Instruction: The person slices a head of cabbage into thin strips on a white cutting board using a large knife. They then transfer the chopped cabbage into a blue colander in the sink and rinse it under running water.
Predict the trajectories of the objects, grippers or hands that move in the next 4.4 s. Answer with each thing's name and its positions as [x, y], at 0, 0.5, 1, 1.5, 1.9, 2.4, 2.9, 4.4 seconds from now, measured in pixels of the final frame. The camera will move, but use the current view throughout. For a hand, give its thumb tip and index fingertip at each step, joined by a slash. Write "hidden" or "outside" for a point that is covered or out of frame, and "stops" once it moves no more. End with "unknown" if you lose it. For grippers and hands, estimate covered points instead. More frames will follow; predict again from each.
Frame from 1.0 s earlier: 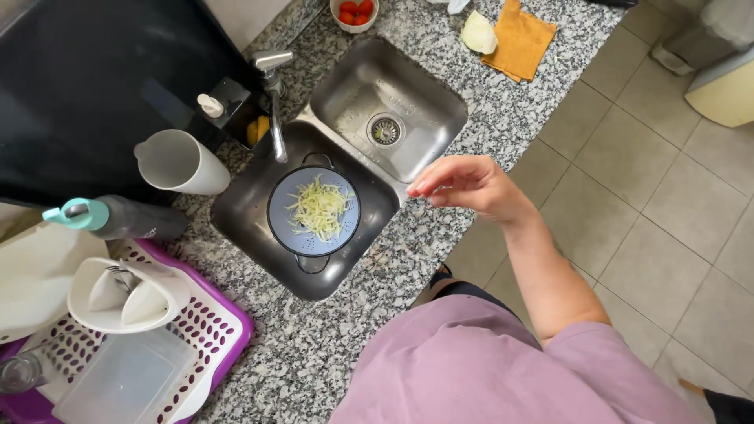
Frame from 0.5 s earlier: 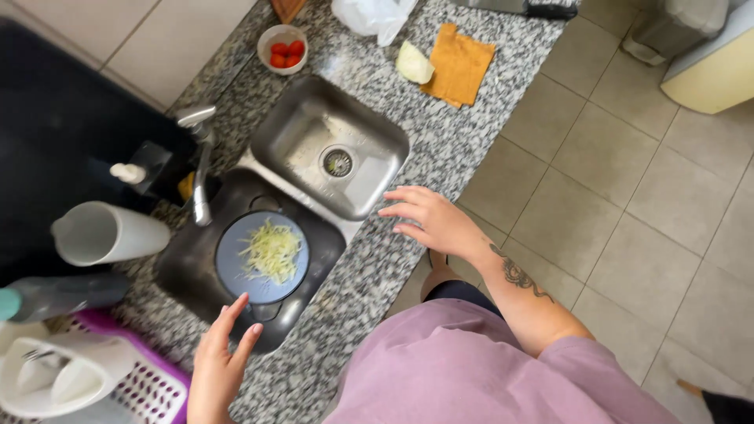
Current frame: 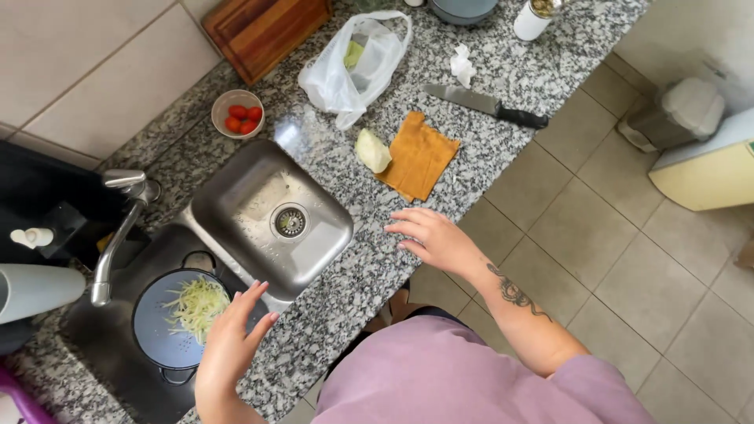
cabbage wedge: [372, 151] [372, 151] [372, 151] [370, 152] [342, 79] [327, 67] hidden [353, 245]
white plastic bag: [353, 71] [353, 71] [347, 78] [336, 53] [320, 63] [325, 55] [300, 19] [192, 352]
left hand: [274, 315]/[265, 284] [333, 205]/[322, 182] [350, 66]/[331, 44] [323, 86]/[292, 57] [324, 122]/[310, 100] [282, 71]/[268, 46] [342, 79]/[189, 13] [319, 226]/[297, 206]
right hand: [401, 243]/[388, 230] [401, 72]/[397, 67] [349, 53]/[353, 48] [388, 151]/[357, 131] [352, 93]/[337, 53] [365, 36]/[375, 36] outside [328, 194]/[322, 260]

